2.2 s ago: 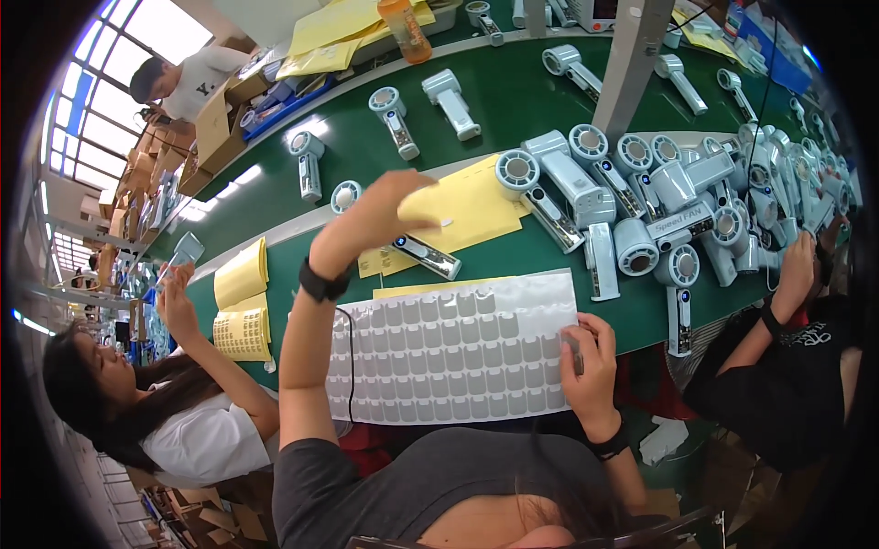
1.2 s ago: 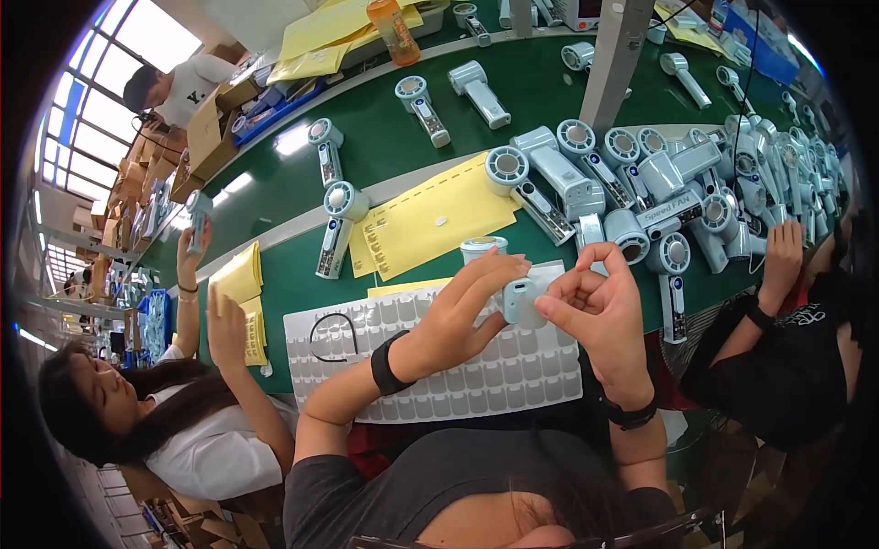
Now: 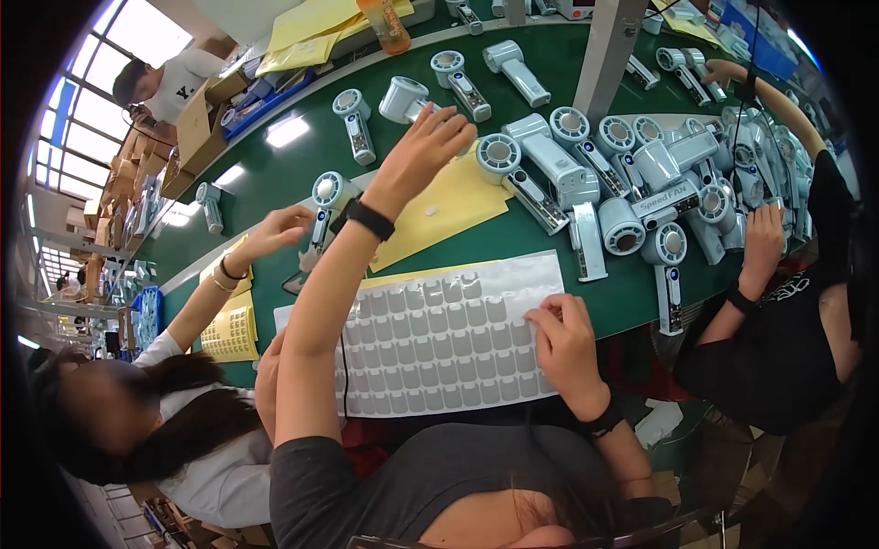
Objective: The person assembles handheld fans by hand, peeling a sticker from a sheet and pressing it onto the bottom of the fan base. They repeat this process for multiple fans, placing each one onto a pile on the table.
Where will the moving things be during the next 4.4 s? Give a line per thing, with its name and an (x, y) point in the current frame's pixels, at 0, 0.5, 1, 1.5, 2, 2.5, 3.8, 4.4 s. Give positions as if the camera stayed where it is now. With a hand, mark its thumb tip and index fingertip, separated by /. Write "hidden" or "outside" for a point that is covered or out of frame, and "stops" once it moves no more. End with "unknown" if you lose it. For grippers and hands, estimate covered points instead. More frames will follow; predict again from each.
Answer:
light blue handheld fan: (418, 108) (451, 103) stops
light blue handheld fan: (354, 125) (370, 109) (403, 127) (450, 203) (414, 95) (642, 80) stops
light blue handheld fan: (560, 167) (560, 167) (560, 167) (560, 167) (560, 167) (562, 167) (606, 220) (416, 88)
gray sticker: hidden hidden (529, 335) (552, 312) (564, 323) (572, 320) (588, 260) hidden
left hand: (445, 152)/(473, 126) (402, 139)/(375, 112) (415, 136)/(396, 127) (471, 218)/(469, 197) (423, 142)/(439, 118) (548, 202)/(581, 167) (583, 265)/(600, 230) (427, 134)/(447, 113)
right hand: (543, 320)/(537, 315) (541, 335)/(536, 329) (533, 332)/(543, 322) (565, 310)/(591, 280) (575, 320)/(592, 301) (582, 316)/(601, 295) (592, 260)/(641, 249) (565, 300)/(569, 294)

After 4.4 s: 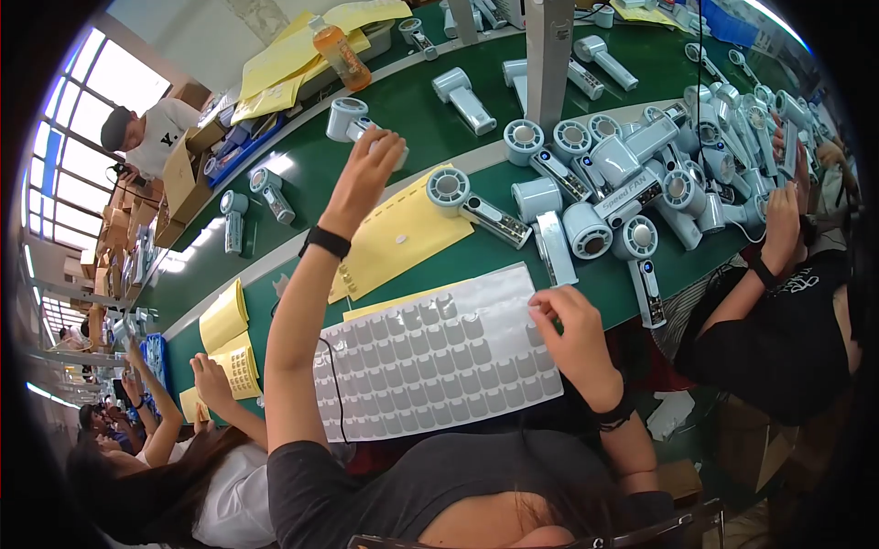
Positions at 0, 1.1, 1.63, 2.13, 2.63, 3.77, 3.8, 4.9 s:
light blue handheld fan: (363, 129) (575, 78) stops
light blue handheld fan: (475, 207) (466, 202) (498, 257) (507, 269) (508, 268) (429, 106) (428, 106) (490, 83)
gray sticker: hidden (533, 336) (539, 335) (525, 296) (525, 294) hidden hidden hidden
left hand: (386, 167)/(401, 144) (497, 237)/(495, 192) (505, 282)/(511, 241) (501, 292)/(528, 259) (498, 294)/(529, 261) (435, 132)/(464, 110) (434, 133)/(460, 110) (539, 281)/(574, 266)
right hand: (538, 309)/(540, 302) (541, 334)/(544, 326) (543, 332)/(555, 319) (533, 291)/(570, 263) (532, 290)/(571, 267) (548, 323)/(546, 319) (549, 326)/(546, 322) (558, 359)/(553, 347)

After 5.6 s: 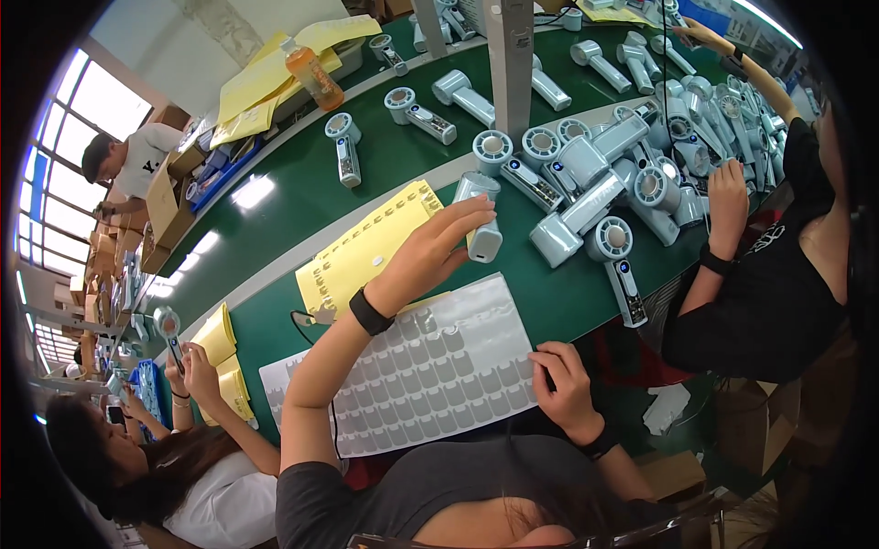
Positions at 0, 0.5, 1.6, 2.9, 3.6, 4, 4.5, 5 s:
light blue handheld fan: (580, 217) (580, 217) (570, 247) (572, 195) (572, 217) (577, 224) (582, 226) (594, 210)
light blue handheld fan: (604, 148) (604, 148) (604, 148) (604, 148) (604, 148) (592, 171) (580, 179) (584, 148)
left hand: (470, 252)/(495, 216) (490, 267)/(523, 253) (558, 273)/(568, 229) (566, 229)/(560, 189) (564, 257)/(570, 216) (570, 260)/(572, 219) (574, 257)/(574, 213) (583, 248)/(574, 210)
right hand: (541, 362)/(535, 351) (534, 367)/(532, 353) (594, 312)/(609, 288) (661, 238)/(665, 214) (614, 135)/(626, 119) (610, 182)/(604, 144) (608, 192)/(595, 137) (608, 126)/(593, 96)

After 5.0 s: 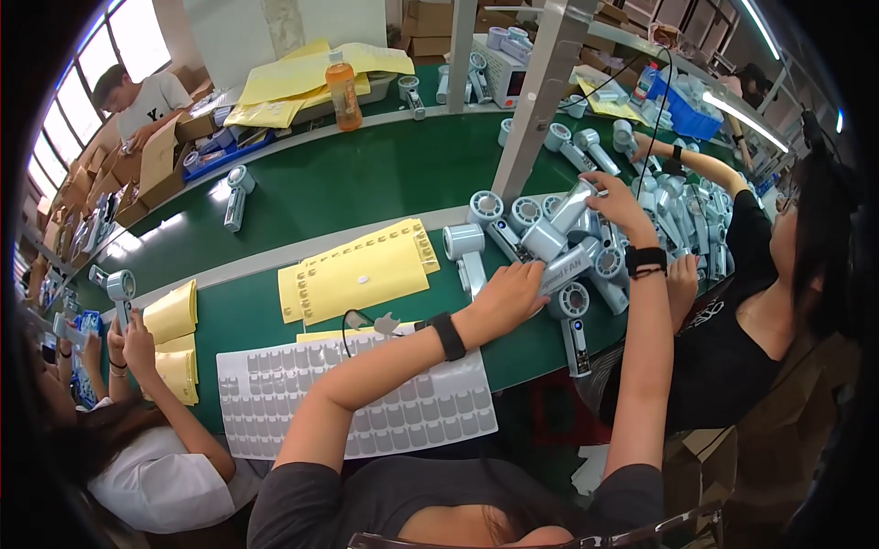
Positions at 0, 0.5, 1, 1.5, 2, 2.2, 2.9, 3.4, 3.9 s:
gray sticker: hidden hidden hidden hidden (496, 383) (492, 375) (447, 325) (452, 330) (445, 328)
left hand: (545, 302)/(544, 269) (452, 347)/(464, 320) (455, 395)/(483, 367) (438, 358)/(451, 323) (303, 190)/(282, 186) (315, 181)/(297, 177) (440, 300)/(420, 292) (446, 306)/(426, 293) (448, 309)/(426, 300)
right hand: (585, 206)/(579, 179) (513, 357)/(511, 345) (492, 393)/(492, 383) (499, 396)/(500, 394) (503, 388)/(509, 385) (501, 380)/(508, 379) (455, 332)/(484, 276) (456, 334)/(491, 290) (456, 329)/(484, 290)

